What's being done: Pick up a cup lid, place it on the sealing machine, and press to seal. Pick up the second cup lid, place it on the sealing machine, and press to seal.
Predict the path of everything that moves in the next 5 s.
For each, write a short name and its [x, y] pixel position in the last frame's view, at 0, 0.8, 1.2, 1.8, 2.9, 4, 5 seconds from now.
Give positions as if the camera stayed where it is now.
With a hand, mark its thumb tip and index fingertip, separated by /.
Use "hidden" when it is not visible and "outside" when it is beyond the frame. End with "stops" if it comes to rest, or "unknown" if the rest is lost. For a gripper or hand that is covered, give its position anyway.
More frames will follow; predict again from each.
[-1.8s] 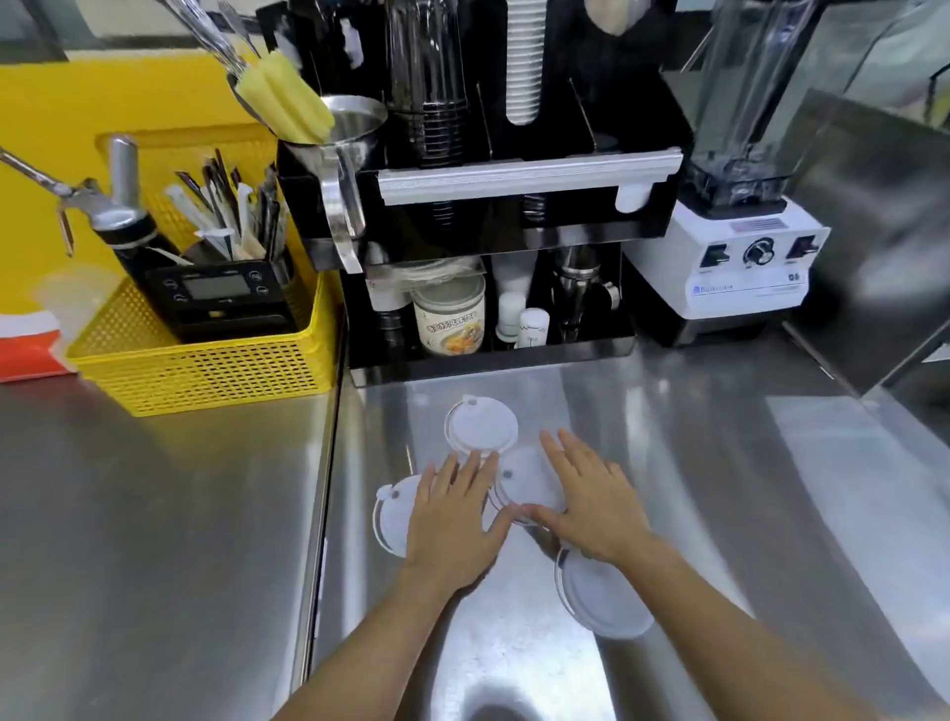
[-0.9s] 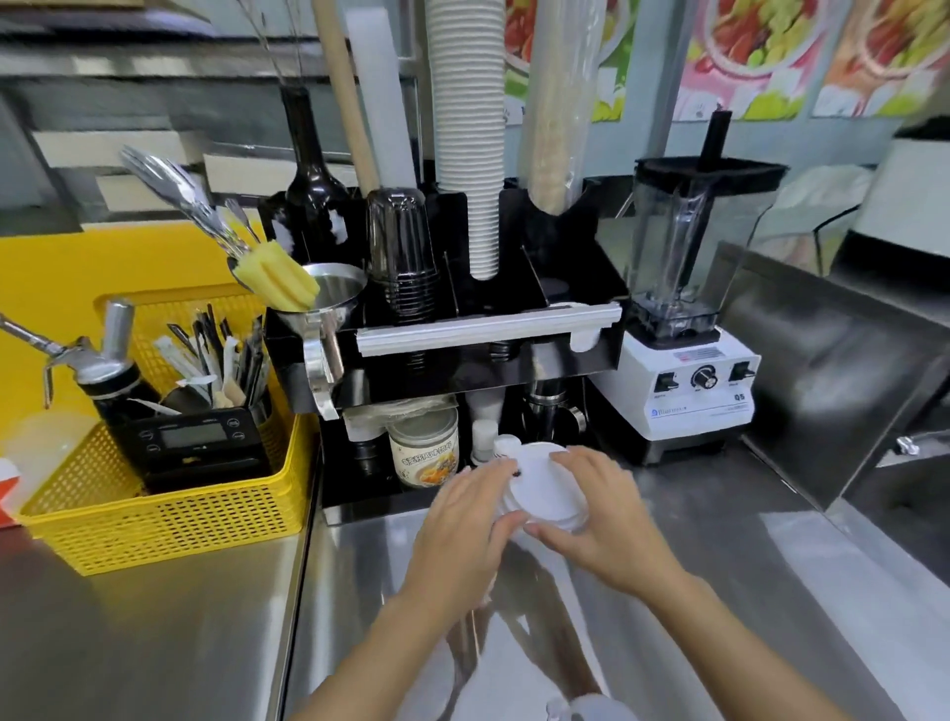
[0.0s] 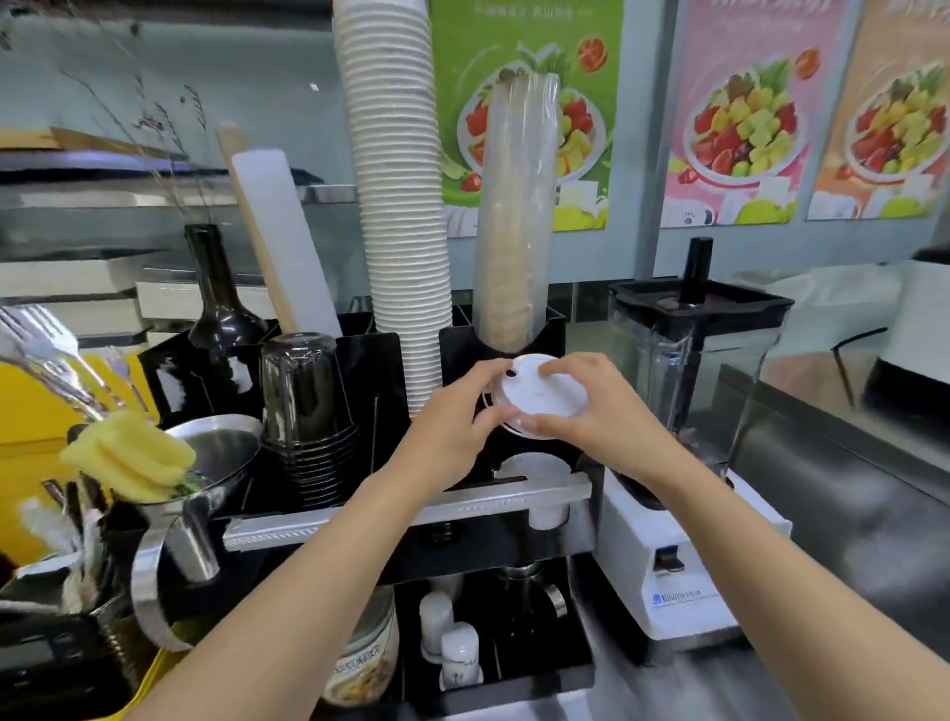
white plastic cup lid: [539, 394] [525, 457] [526, 461] [527, 463] [525, 521] hidden hidden
white plastic cup lid: hidden hidden hidden hidden outside [555, 574] [529, 451]
left hand: [515, 400]/[517, 355] [509, 450]/[504, 464] [510, 448]/[500, 467] [513, 448]/[515, 439] outside [539, 594]/[534, 499] [513, 451]/[507, 446]
right hand: [517, 416]/[531, 364] [519, 461]/[529, 448] [526, 465]/[534, 460] [520, 467]/[510, 433] outside [539, 602]/[545, 493] [525, 472]/[501, 431]

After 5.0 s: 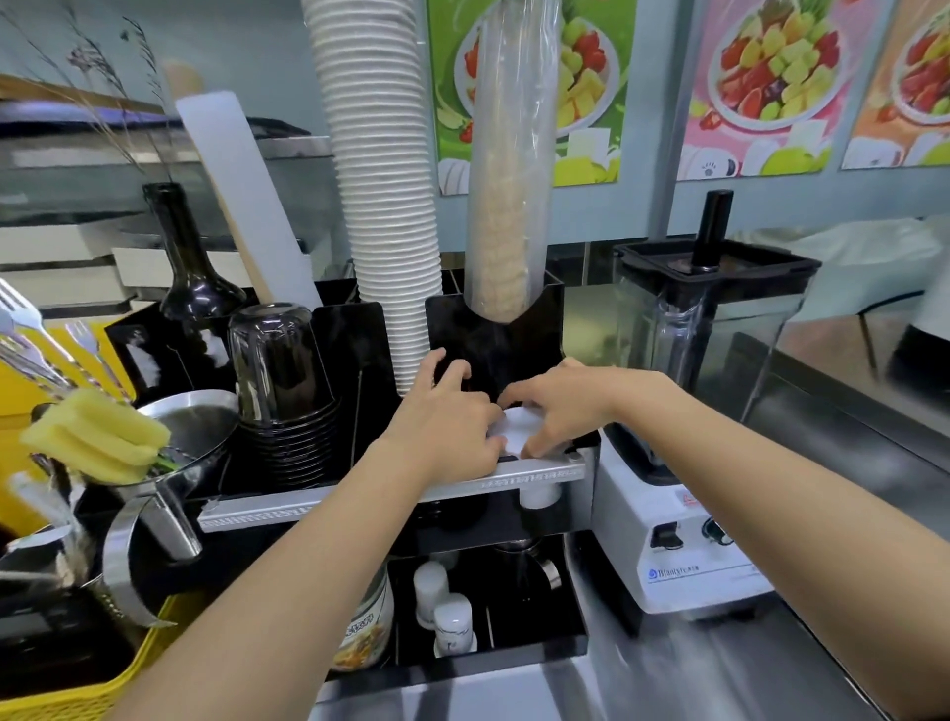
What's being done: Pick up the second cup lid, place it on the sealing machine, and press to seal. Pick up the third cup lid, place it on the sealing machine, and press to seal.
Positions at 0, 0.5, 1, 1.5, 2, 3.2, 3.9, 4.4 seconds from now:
white plastic cup lid: outside outside outside outside outside [461, 564] [522, 399] [524, 434]
left hand: [504, 428]/[500, 422] [494, 427]/[496, 442] [502, 423]/[498, 427] [382, 613]/[375, 539] outside [413, 659]/[398, 545] [508, 420]/[495, 362] [501, 425]/[510, 427]
right hand: [516, 450]/[493, 406] [550, 442]/[500, 423] [552, 451]/[503, 421] [423, 626]/[432, 543] outside [391, 655]/[427, 525] [500, 424]/[510, 365] [516, 445]/[510, 415]

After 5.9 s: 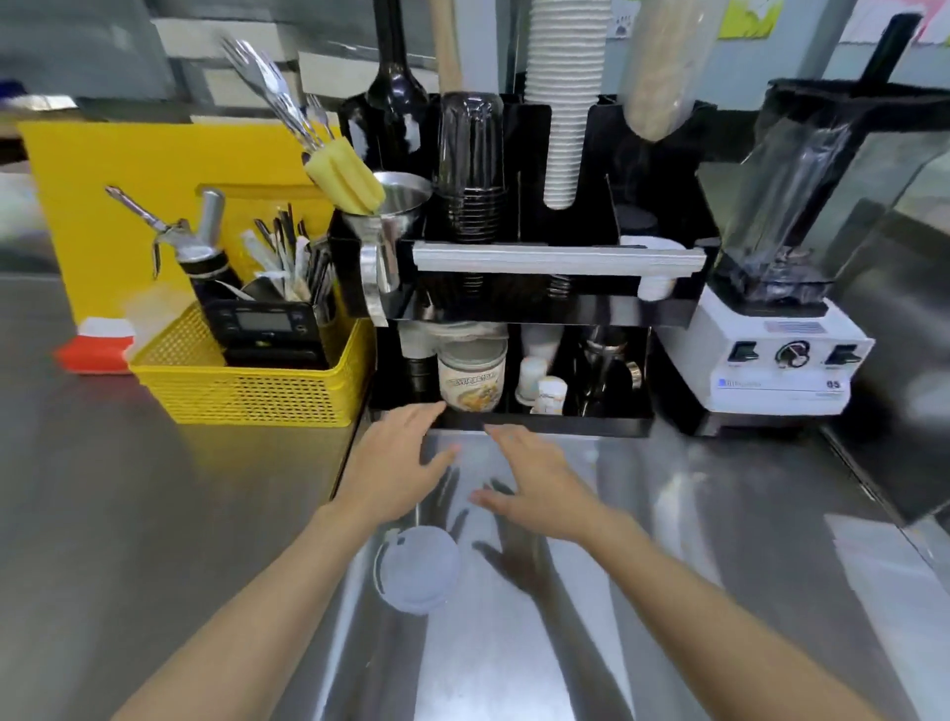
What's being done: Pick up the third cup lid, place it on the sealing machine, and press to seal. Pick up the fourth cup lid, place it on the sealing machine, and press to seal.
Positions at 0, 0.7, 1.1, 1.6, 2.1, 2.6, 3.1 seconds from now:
white plastic cup lid: [417, 568] [411, 567] [491, 383] [655, 188] [666, 209] [647, 236] [648, 241]
left hand: [460, 440]/[443, 398] [418, 577]/[407, 517] [496, 409]/[496, 330] [644, 219]/[644, 151] [658, 227]/[651, 195] [631, 244]/[626, 240] [642, 244]/[620, 238]
right hand: [467, 490]/[483, 419] [397, 595]/[428, 533] [473, 421]/[509, 358] [644, 224]/[647, 175] [657, 228]/[649, 196] [652, 251]/[633, 236] [657, 251]/[632, 239]

